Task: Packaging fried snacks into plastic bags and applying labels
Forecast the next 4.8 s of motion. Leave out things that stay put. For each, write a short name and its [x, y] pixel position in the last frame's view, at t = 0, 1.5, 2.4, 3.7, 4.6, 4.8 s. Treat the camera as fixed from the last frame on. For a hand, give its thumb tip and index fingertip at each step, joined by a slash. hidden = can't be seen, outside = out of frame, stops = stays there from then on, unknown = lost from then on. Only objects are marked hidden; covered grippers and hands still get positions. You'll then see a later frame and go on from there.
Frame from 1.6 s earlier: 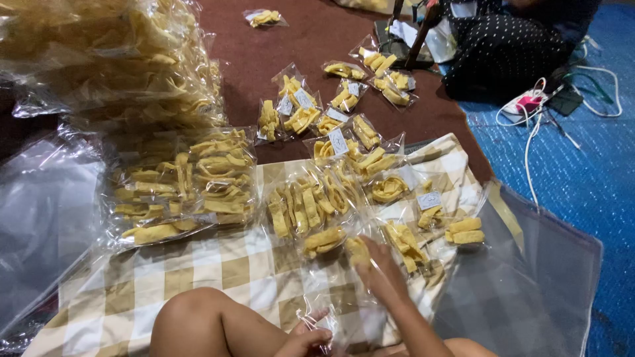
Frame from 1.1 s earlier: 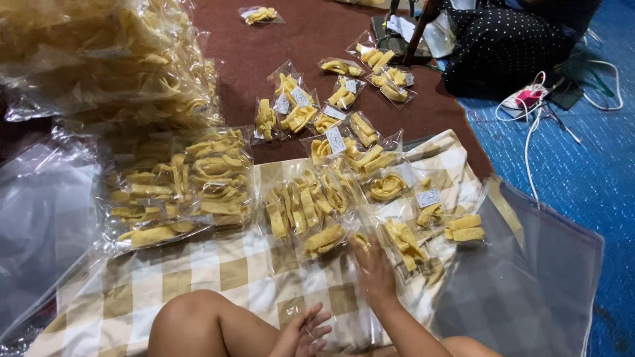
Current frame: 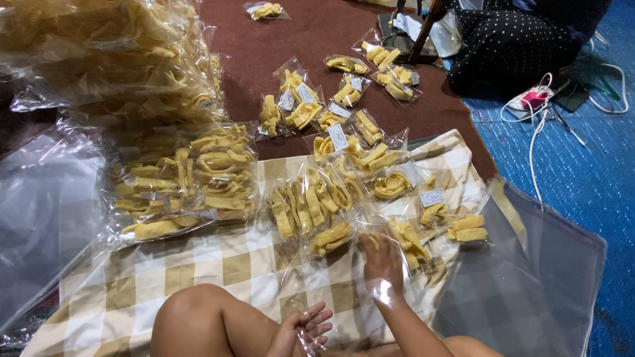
long packet of yellow snack strips: [409, 243] [409, 243] [410, 236] [399, 269] [346, 301] [346, 301]
left hand: [308, 315]/[323, 306] [307, 315]/[321, 301] [313, 312]/[319, 301] [318, 332]/[314, 306] [348, 334]/[335, 304] [347, 330]/[342, 306]
right hand: [380, 258]/[363, 236] [375, 271]/[362, 250] [409, 235]/[418, 230] [413, 269]/[399, 262] [357, 301]/[351, 288] [360, 298]/[354, 286]

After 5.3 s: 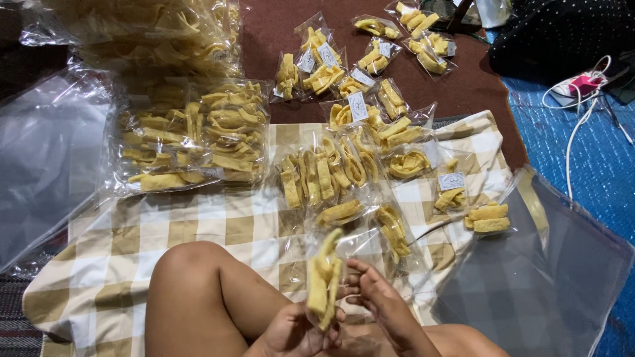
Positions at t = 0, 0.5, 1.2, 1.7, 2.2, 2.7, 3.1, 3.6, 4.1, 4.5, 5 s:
long packet of yellow snack strips: [324, 281] [364, 285] [406, 272] [389, 283] [358, 338] [388, 313] [365, 286] [374, 234] [378, 228] [376, 228] [381, 220]
left hand: [317, 304]/[345, 294] [332, 298]/[347, 291] [336, 326]/[353, 289] [338, 312]/[345, 299] [338, 298]/[343, 290] [338, 301]/[342, 294] [345, 313]/[349, 298] [316, 280]/[322, 273] [311, 281]/[325, 276] [307, 278]/[319, 276] [305, 277]/[308, 270]
right hand: [362, 275]/[346, 263] [373, 272]/[373, 244] [422, 261]/[423, 239] [396, 268]/[396, 240] [368, 343]/[344, 319] [385, 305]/[377, 273] [363, 276]/[378, 246] [369, 246]/[375, 215] [372, 240]/[395, 212] [374, 229]/[378, 228] [367, 243]/[372, 214]

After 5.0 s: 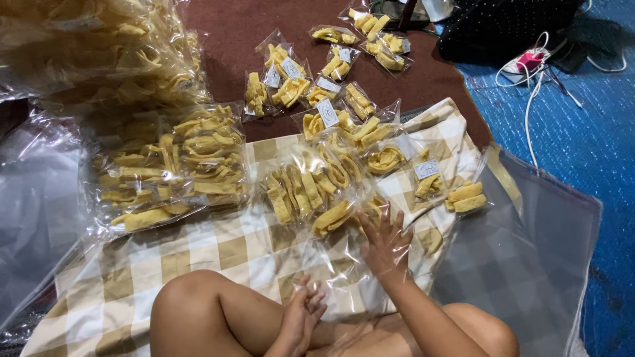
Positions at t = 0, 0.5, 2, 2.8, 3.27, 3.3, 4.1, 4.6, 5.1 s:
long packet of yellow snack strips: [369, 217] [368, 219] [372, 222] [374, 221] [378, 235] stops
small packet of short thick snacks: [465, 198] [465, 198] [465, 198] [465, 198] [465, 198] [465, 198] [464, 197] [455, 198] [435, 149]
left hand: [306, 286]/[308, 278] [310, 289]/[321, 275] [270, 212]/[274, 217] [292, 260]/[304, 260] [300, 261]/[305, 257] stops
right hand: [360, 241]/[360, 214] [357, 243]/[357, 215] [370, 243]/[371, 210] [369, 237]/[364, 210] [354, 298]/[369, 253] [355, 303]/[363, 263] [436, 216]/[463, 200] [439, 222]/[444, 203] [438, 201]/[435, 182]

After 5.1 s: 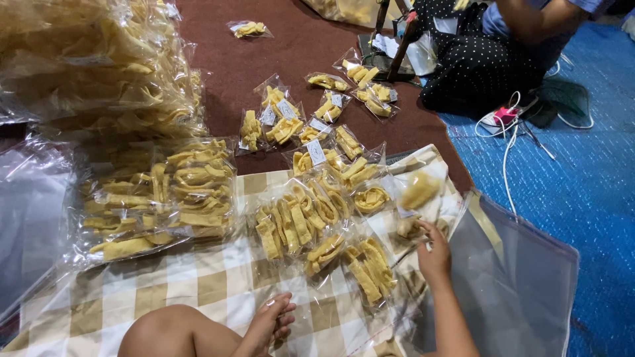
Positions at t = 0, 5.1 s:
small packet of short thick snacks: [419, 191] [389, 210]
snack packet with white label: [411, 227] [343, 291]
left hand: [285, 297]/[289, 295] outside
right hand: [421, 242]/[418, 223] [360, 338]/[382, 336]

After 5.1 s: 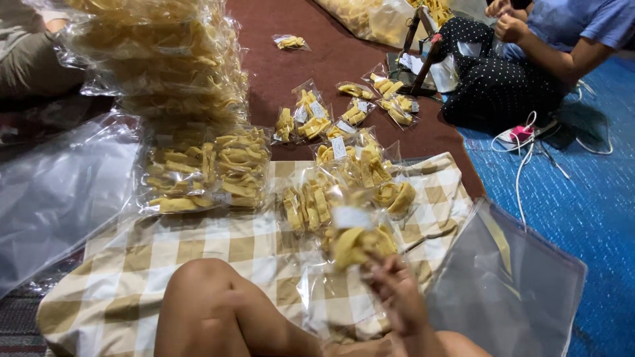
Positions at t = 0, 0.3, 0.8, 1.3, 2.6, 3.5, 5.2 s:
snack packet with white label: [357, 240] [313, 260] [329, 275] [305, 256] [232, 243] stops
left hand: [246, 313]/[258, 302] [319, 281]/[316, 270] [322, 288]/[328, 284] [302, 266]/[301, 262] [343, 316]/[339, 278] [339, 294]/[331, 293] unknown
right hand: [368, 276]/[387, 276] [330, 285]/[339, 284] [336, 276]/[342, 264] [355, 228]/[360, 223] [387, 284]/[384, 281] [350, 221]/[354, 219] [336, 320]/[332, 317]

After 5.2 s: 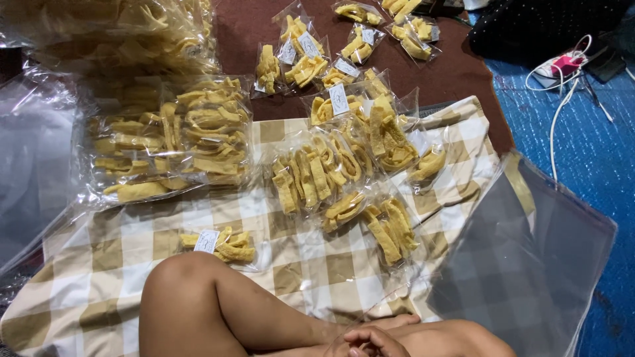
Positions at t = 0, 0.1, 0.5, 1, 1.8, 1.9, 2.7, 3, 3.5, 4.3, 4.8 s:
snack packet with white label: [218, 244] [218, 244] [218, 244] [218, 244] [324, 267] [333, 278] [337, 288] [345, 308] [347, 323] [352, 269] [422, 253]
right hand: [350, 343]/[345, 336] [352, 342]/[345, 336] [357, 352]/[351, 340] [396, 259]/[392, 249] [343, 298]/[347, 267] [338, 301]/[341, 277] [344, 291]/[340, 276] [367, 267]/[354, 264] [361, 273]/[348, 272] [360, 280]/[371, 248] [428, 251]/[437, 235]

